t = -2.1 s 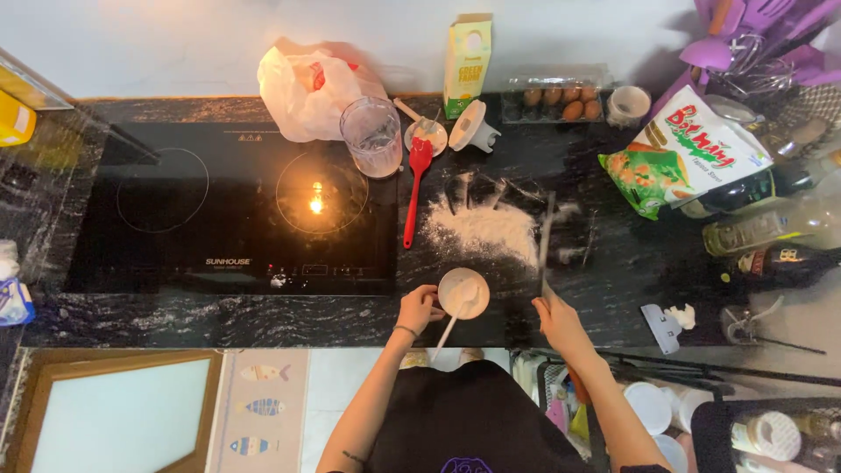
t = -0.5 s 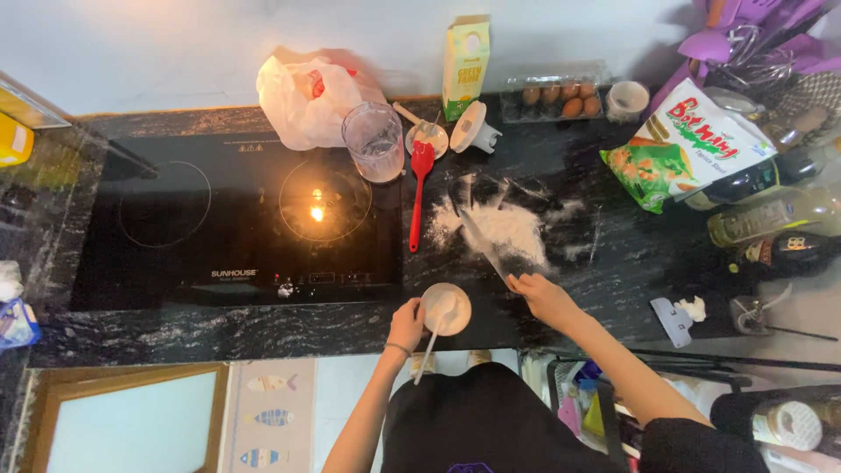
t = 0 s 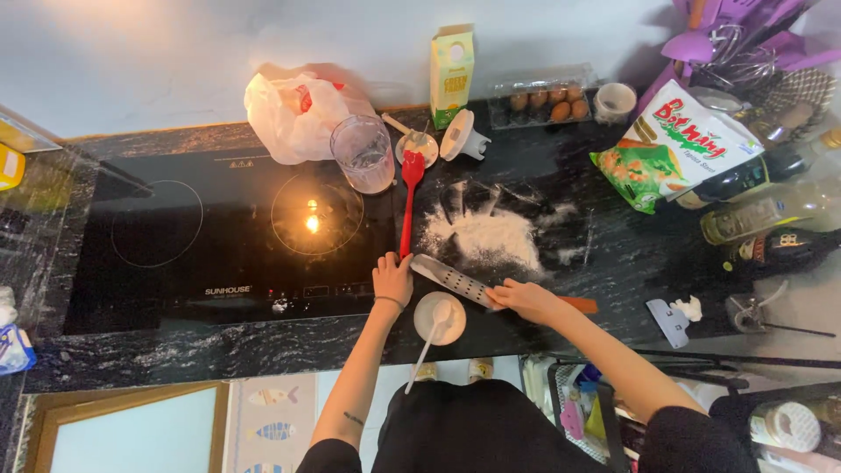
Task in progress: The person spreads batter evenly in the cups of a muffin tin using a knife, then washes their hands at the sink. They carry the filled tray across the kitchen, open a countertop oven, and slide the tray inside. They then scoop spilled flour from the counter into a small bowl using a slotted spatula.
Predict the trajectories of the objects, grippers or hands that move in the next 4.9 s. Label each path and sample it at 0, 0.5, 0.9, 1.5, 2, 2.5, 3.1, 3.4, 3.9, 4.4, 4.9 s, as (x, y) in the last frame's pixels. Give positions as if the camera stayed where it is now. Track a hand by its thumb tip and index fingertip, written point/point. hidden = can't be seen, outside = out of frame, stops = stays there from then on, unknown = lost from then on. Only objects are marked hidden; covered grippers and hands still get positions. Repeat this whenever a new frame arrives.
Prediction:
slotted metal spatula with orange wooden handle: (486, 293) (460, 276) (478, 279) (467, 266) (471, 284) (497, 267) (492, 273) (486, 277) (553, 273) (573, 299) (569, 316)
small white bowl: (439, 318) (439, 318) (439, 318) (439, 318) (439, 318) (439, 318) (439, 318) (439, 318) (440, 304) (437, 295) (433, 299)
left hand: (408, 271)/(411, 255) (358, 311)/(354, 299) (352, 331)/(348, 320) (346, 337)/(342, 327) (351, 331)/(349, 321) (360, 325)/(358, 314) (372, 327)/(371, 318) (399, 327)/(397, 316) (418, 311)/(418, 297) (414, 313)/(413, 310) (413, 309)/(411, 297)
right hand: (512, 303)/(487, 289) (486, 292)/(467, 276) (487, 297)/(479, 282) (484, 284)/(475, 273) (499, 308)/(485, 290) (518, 291)/(505, 276) (498, 294)/(499, 291) (485, 296)/(494, 279) (550, 281)/(572, 255) (596, 305)/(566, 301) (562, 326)/(556, 328)

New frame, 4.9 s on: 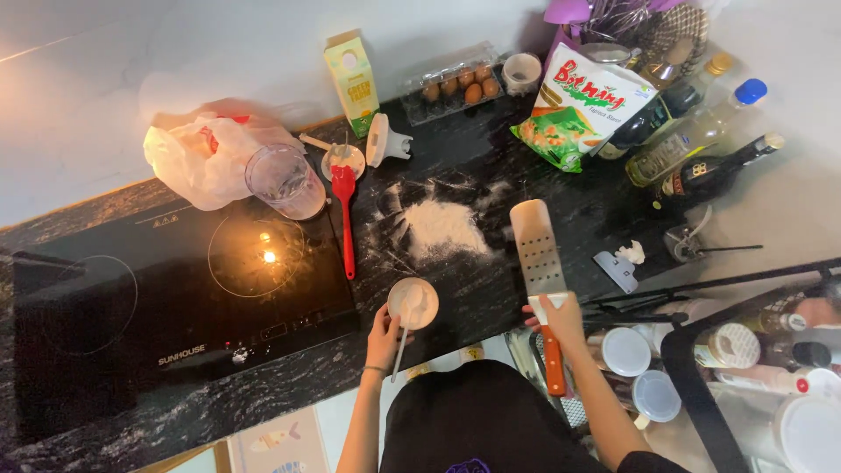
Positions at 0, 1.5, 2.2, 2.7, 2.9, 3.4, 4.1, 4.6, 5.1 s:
slotted metal spatula with orange wooden handle: (544, 284) (504, 257) (530, 243) (504, 245) (489, 244) (510, 263) (523, 280) (511, 272) (500, 266)
small white bowl: (413, 302) (428, 308) (429, 311) (436, 303) (435, 296) (429, 283) (424, 275) stops
white plastic spoon: (403, 334) (403, 334) (403, 334) (403, 334) (403, 334) (403, 334) (404, 258) (415, 236) (410, 234)
left hand: (396, 317)/(392, 306) (406, 318)/(405, 303) (407, 322)/(404, 307) (413, 314)/(410, 300) (413, 308)/(409, 294) (410, 296)/(406, 284) (400, 286)/(398, 292) (410, 256)/(407, 254) (401, 265)/(400, 258)
right hand: (540, 295)/(536, 298) (506, 267)/(517, 269) (529, 251)/(536, 256) (504, 251)/(510, 258) (489, 252)/(497, 256) (506, 270)/(513, 275) (526, 286)/(523, 297) (514, 277)/(514, 286) (501, 272)/(502, 280)

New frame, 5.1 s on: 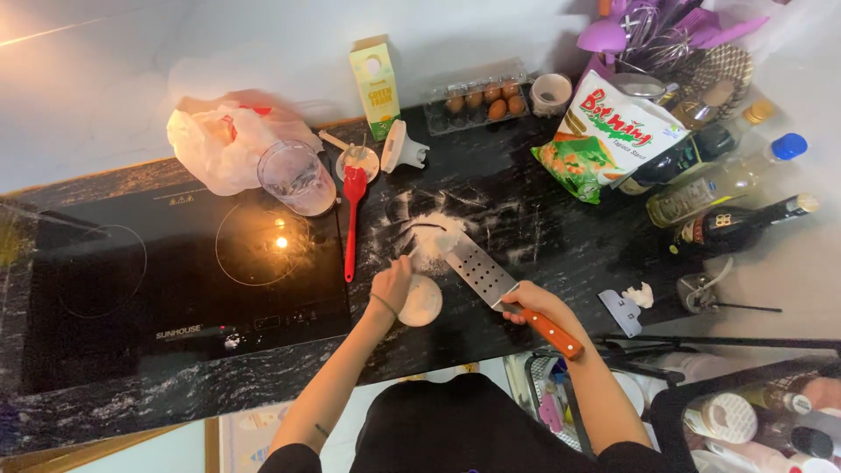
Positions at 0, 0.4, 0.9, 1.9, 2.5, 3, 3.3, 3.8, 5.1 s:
slotted metal spatula with orange wooden handle: (501, 289) (497, 289) (501, 291) (500, 302) (498, 244) (509, 257) (529, 314) (499, 293) (509, 296)
white plastic spoon: (413, 252) (424, 260) (413, 253) (377, 318) (381, 316) (379, 306) (390, 255) (415, 252) (403, 248)
left hand: (400, 273)/(400, 266) (414, 284)/(413, 278) (403, 278)/(401, 283) (394, 332)/(390, 342) (390, 338)/(387, 348) (391, 329)/(388, 337) (395, 280)/(392, 283) (409, 280)/(407, 271) (395, 283)/(392, 284)
right hand: (501, 296)/(501, 304) (499, 296)/(499, 304) (500, 296)/(501, 299) (504, 311)/(514, 308) (499, 251)/(499, 255) (512, 264)/(520, 265) (530, 317)/(528, 325) (500, 300)/(501, 308) (512, 303)/(516, 303)

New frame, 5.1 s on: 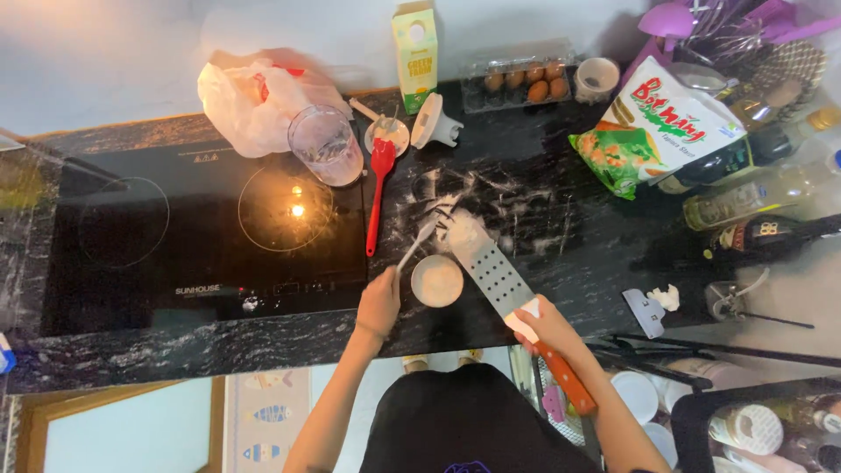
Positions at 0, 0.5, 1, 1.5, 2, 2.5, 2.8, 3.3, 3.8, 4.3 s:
slotted metal spatula with orange wooden handle: (514, 304) (508, 312) (526, 253) (503, 238) (535, 259) (501, 293) (493, 277) (503, 281) (499, 284) (497, 269)
small white bowl: (436, 281) (436, 281) (436, 281) (436, 281) (421, 311) stops
white plastic spoon: (413, 250) (408, 298) (387, 269) (379, 269) stops
left hand: (399, 276)/(396, 277) (401, 328)/(397, 329) (406, 304)/(395, 303) (403, 311)/(389, 306) stops
right hand: (515, 312)/(519, 311) (519, 327)/(529, 325) (523, 256)/(522, 266) (509, 244)/(512, 248) (533, 266)/(533, 270) (496, 301)/(489, 307) (492, 283)/(490, 291) (506, 285)/(513, 291) (502, 292)/(507, 298) (502, 273)/(506, 280)

